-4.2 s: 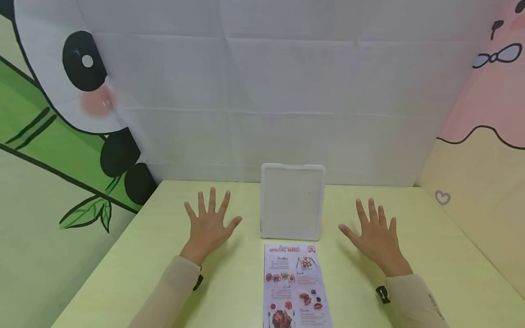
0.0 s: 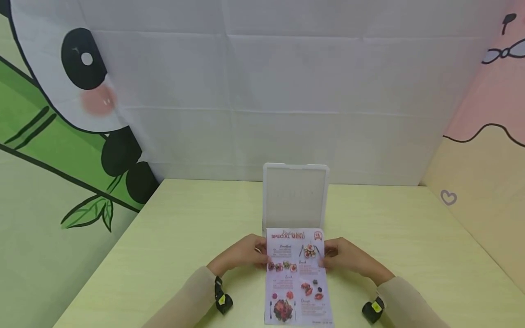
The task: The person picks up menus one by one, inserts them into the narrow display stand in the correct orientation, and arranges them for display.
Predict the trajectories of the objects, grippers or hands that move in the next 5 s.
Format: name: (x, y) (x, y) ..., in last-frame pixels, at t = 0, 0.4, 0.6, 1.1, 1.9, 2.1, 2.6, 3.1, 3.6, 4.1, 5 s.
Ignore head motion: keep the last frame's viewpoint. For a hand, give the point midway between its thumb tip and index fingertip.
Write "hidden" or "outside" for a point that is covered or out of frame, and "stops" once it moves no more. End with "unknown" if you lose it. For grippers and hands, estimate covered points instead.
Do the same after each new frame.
printed special menu sheet: (297, 275) (298, 267) (297, 260) (296, 241) (292, 220) (292, 214) (294, 202) (295, 184) (297, 166) (297, 154) (297, 134)
left hand: (266, 256) (266, 250) (265, 244) (264, 227) (259, 204) (259, 200) (262, 187) (262, 170) (263, 152) (262, 140) (259, 120)
right hand: (309, 257) (311, 250) (312, 248) (313, 231) (309, 212) (309, 208) (311, 196) (313, 182) (315, 164) (315, 149) (317, 132)

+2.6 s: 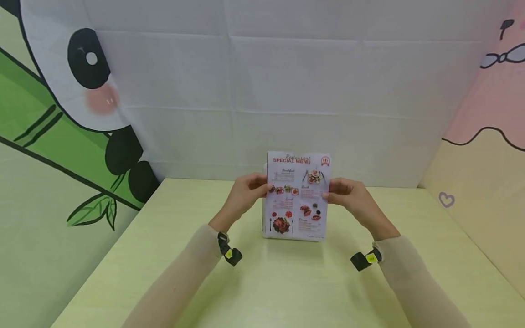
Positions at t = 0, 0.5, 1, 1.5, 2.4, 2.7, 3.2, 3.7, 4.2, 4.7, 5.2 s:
printed special menu sheet: (297, 197) (298, 180) (300, 162) (300, 150) (300, 131) (300, 128) stops
left hand: (265, 184) (266, 167) (267, 149) (265, 137) (263, 119) (263, 118) (262, 116) (263, 117) stops
right hand: (313, 192) (315, 178) (317, 161) (316, 146) (319, 130) (321, 125) stops

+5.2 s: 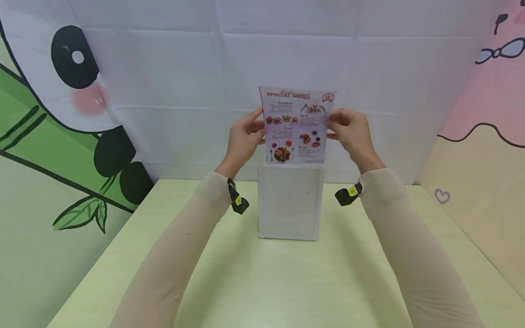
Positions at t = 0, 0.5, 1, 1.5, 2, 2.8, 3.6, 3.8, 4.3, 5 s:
printed special menu sheet: (296, 127) (295, 128) (295, 129) (295, 129) (294, 129) (293, 133) (295, 141) (293, 143) (293, 146) (293, 148)
left hand: (257, 118) (256, 119) (256, 122) (256, 121) (257, 121) (257, 124) (258, 132) (258, 134) (258, 137) (258, 140)
right hand: (317, 121) (315, 123) (314, 125) (314, 124) (314, 124) (313, 128) (313, 135) (312, 136) (310, 139) (309, 143)

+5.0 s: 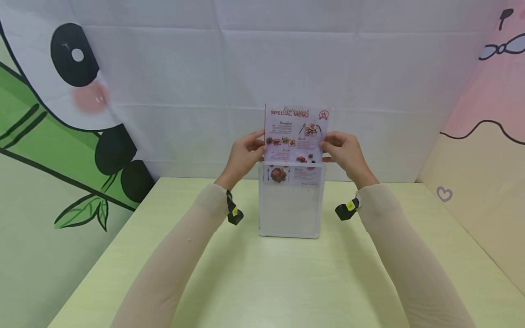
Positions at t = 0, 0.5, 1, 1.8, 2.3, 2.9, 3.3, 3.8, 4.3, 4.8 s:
printed special menu sheet: (294, 147) (295, 148) (294, 150) (294, 153) (293, 155) (293, 157) (293, 156) (292, 158) stops
left hand: (260, 138) (260, 139) (260, 142) (261, 148) stops
right hand: (311, 141) (311, 143) (311, 145) (310, 149) (309, 150) (309, 150) (309, 149) (308, 149) (309, 153) (309, 148)

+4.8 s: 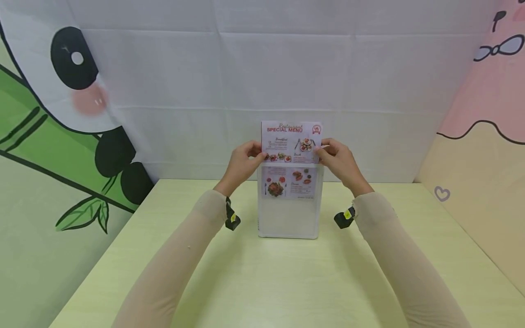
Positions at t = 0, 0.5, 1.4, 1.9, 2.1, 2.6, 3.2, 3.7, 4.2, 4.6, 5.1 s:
printed special menu sheet: (290, 162) (290, 164) (292, 167) (291, 168) (291, 169) (290, 169) (293, 170) (292, 170) (291, 173) stops

